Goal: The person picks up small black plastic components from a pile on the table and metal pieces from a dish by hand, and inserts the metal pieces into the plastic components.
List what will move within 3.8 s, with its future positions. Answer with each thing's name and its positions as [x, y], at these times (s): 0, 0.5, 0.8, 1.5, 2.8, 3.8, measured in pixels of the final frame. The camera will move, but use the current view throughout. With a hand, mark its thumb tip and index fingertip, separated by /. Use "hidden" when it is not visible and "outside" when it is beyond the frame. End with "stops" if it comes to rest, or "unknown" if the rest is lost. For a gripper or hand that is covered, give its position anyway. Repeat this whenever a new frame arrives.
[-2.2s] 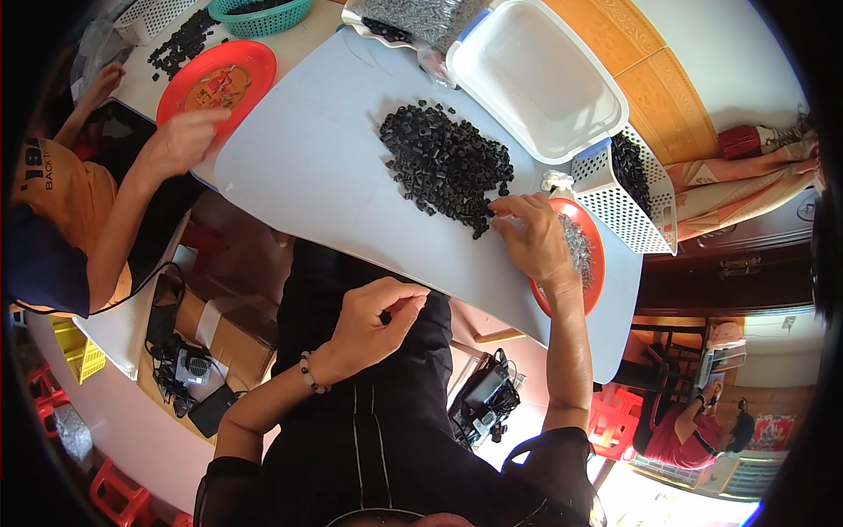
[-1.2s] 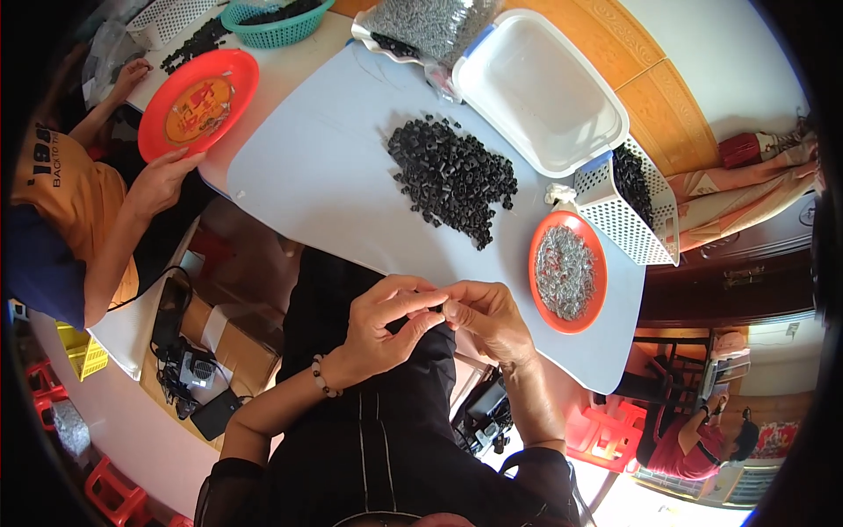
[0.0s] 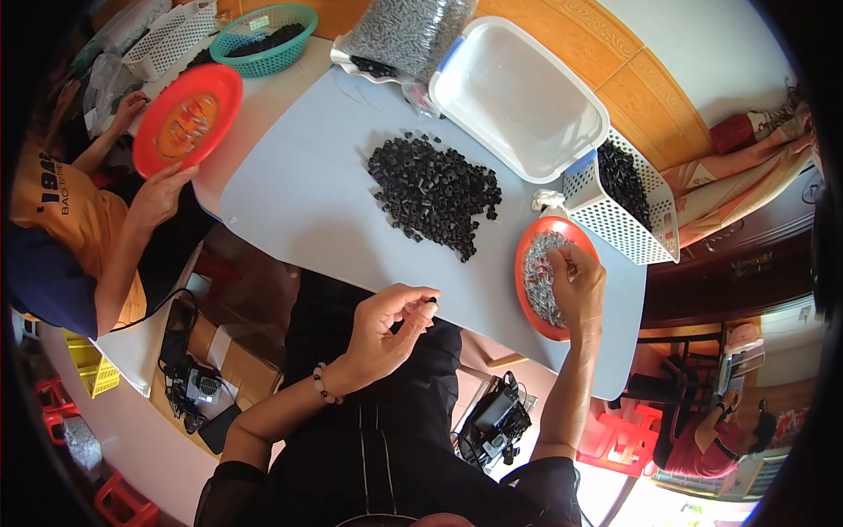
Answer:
small metal spring: hidden [548, 267] [541, 269] [550, 264] [570, 277] [452, 274]
left hand: [433, 309]/[437, 295] [457, 296]/[463, 283] [534, 282]/[533, 270] [542, 264]/[541, 262] [567, 281]/[565, 278] [450, 275]/[448, 279]
right hand: [553, 255]/[553, 256] [561, 255]/[548, 277] [557, 265]/[543, 287] [555, 269]/[551, 270] [575, 279]/[562, 282] [462, 286]/[471, 283]

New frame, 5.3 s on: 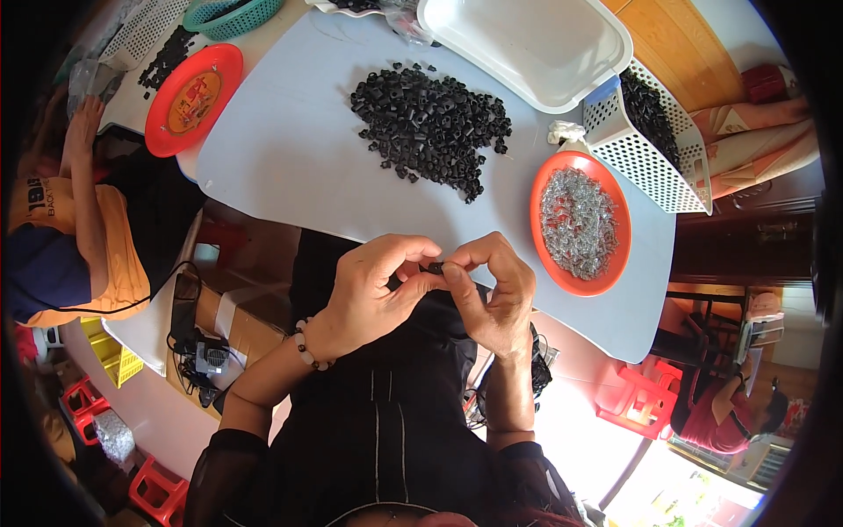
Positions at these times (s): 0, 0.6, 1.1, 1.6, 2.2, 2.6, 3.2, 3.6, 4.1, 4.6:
small black plastic component: [435, 267] [422, 265] [409, 254] [412, 258] [415, 262] [425, 285] [422, 285] [421, 292] [416, 303] [412, 282]
small black plastic component: [469, 199] [469, 199] [469, 199] [465, 202] [446, 245] [434, 286] [433, 286] [427, 293] [420, 304] [414, 284]
left hand: [440, 277]/[431, 250] [429, 278]/[425, 251] [411, 264]/[412, 246] unknown
right hand: [450, 267]/[457, 263] [434, 266]/[438, 257] [476, 215]/[474, 206] [478, 209]/[477, 203] [449, 253]/[456, 239] [442, 294]/[449, 277] [441, 295]/[450, 282] [432, 300]/[440, 289] [422, 309]/[432, 302] [421, 290]/[426, 275]

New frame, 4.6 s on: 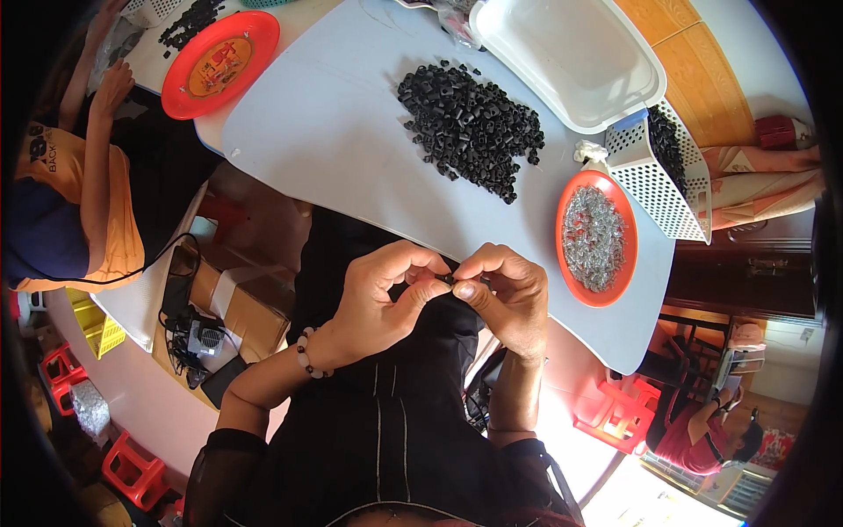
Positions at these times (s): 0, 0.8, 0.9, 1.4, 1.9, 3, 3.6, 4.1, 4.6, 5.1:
small black plastic component: [444, 278] [444, 283] [443, 280] [444, 282] [444, 290] [430, 256] [421, 246] [438, 264] [444, 277] [440, 289]
small black plastic component: [453, 281] [469, 293] [473, 282] [457, 283] [454, 291] hidden hidden [476, 206] stops
small black plastic component: hidden hidden hidden hidden hidden hidden [453, 178] [451, 263] [452, 276] [447, 289]
left hand: [442, 285]/[439, 271] [442, 288]/[445, 280] [441, 287]/[444, 275] [441, 288]/[441, 273] [438, 288]/[443, 280] [431, 267]/[430, 252] [422, 259]/[422, 242] [434, 268]/[433, 254] [435, 275]/[442, 267] [434, 285]/[438, 279]
right hand: [454, 286]/[460, 272] [460, 299]/[469, 284] [470, 295]/[474, 279] [462, 288]/[466, 279] [453, 296]/[461, 289] [484, 223]/[487, 213] [462, 188]/[464, 178] [457, 264]/[455, 259] [456, 279]/[456, 271] [447, 291]/[452, 289]

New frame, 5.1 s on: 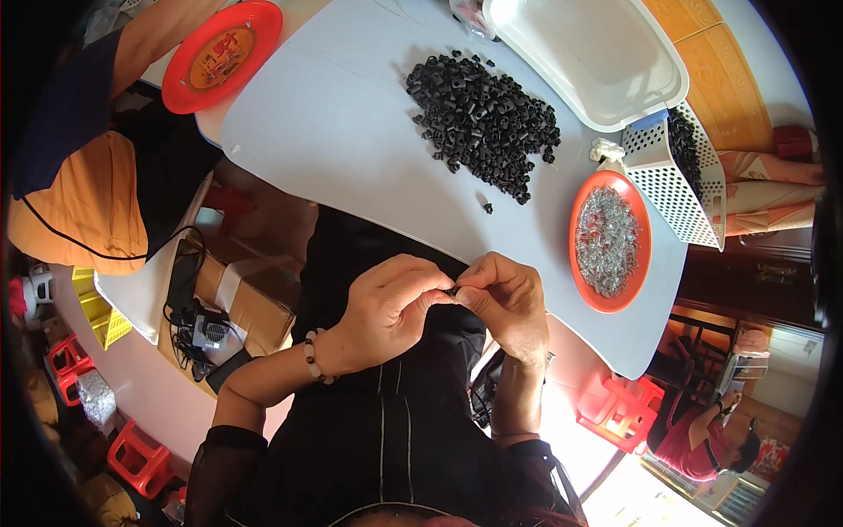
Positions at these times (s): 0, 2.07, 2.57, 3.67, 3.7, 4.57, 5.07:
small black plastic component: [448, 292] [472, 262] hidden hidden hidden hidden hidden
small black plastic component: [456, 291] [481, 264] hidden hidden hidden hidden hidden
small black plastic component: hidden hidden hidden [490, 214] [484, 220] [445, 244] [445, 243]
left hand: [442, 287]/[447, 282] [469, 269]/[470, 254] [458, 262]/[464, 252] [472, 253]/[471, 218] [474, 252]/[472, 214] [448, 251]/[446, 237] [446, 252]/[446, 236]
right hand: [456, 294]/[460, 292] [498, 260]/[499, 263] [673, 140]/[680, 139] [502, 216]/[502, 205] [497, 222]/[497, 211] [612, 232]/[614, 226] [604, 226]/[605, 223]

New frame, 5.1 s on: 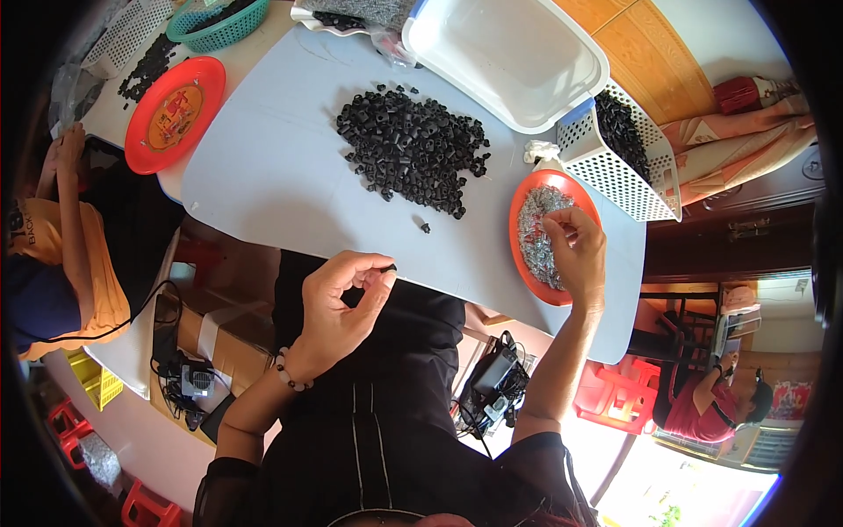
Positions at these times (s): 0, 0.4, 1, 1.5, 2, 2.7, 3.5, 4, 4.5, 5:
small black plastic component: [389, 269] [428, 276] [426, 275] hidden hidden hidden [412, 278] [407, 281] [402, 274] [396, 273]
small metal spring: [543, 220] [521, 239] [446, 268] [435, 268] [434, 257] [425, 256] [431, 272] [416, 281] hidden hidden
left hand: [391, 277]/[389, 262] [424, 286]/[429, 266] [423, 287]/[430, 269] [426, 280]/[428, 275] [426, 270]/[422, 257] [418, 269]/[419, 262] [406, 285]/[419, 269] [401, 284]/[408, 276] [391, 275]/[404, 269] [393, 279]/[404, 267]
right hand: [548, 224]/[549, 221] [525, 238]/[522, 233] [448, 264]/[445, 257] [437, 264]/[433, 255] [439, 251]/[439, 250] [547, 225]/[554, 218] [436, 273]/[444, 268] [420, 278]/[425, 273] [451, 242]/[449, 233] [442, 230]/[435, 219]

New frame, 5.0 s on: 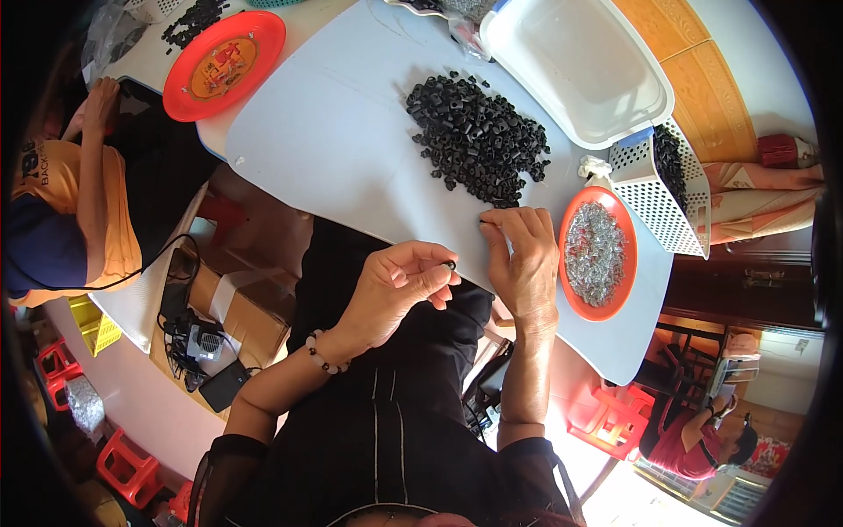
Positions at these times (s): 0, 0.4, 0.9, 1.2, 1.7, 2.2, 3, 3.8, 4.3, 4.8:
small black plastic component: [481, 219] [482, 245] [475, 287] [470, 292] [463, 293] [459, 308] [468, 291] [473, 297] [468, 288] hidden
small black plastic component: [448, 265] [450, 268] [457, 284] [458, 290] [452, 291] [453, 308] [459, 292] [464, 297] [459, 286] hidden
left hand: [446, 271]/[456, 260] [449, 278]/[455, 260] [451, 294]/[455, 274] [455, 304]/[456, 281] [448, 299]/[449, 282] [442, 305]/[449, 298] [457, 302]/[456, 279] [459, 303]/[455, 291] [461, 293]/[458, 278] [454, 281]/[458, 270]
right hand: [495, 229]/[492, 216] [490, 250]/[487, 236] [478, 293]/[482, 274] [470, 300]/[476, 283] [462, 298]/[472, 287] [456, 313]/[465, 306] [493, 283]/[477, 282] [476, 298]/[475, 291] [474, 289]/[476, 288] [670, 167]/[677, 164]

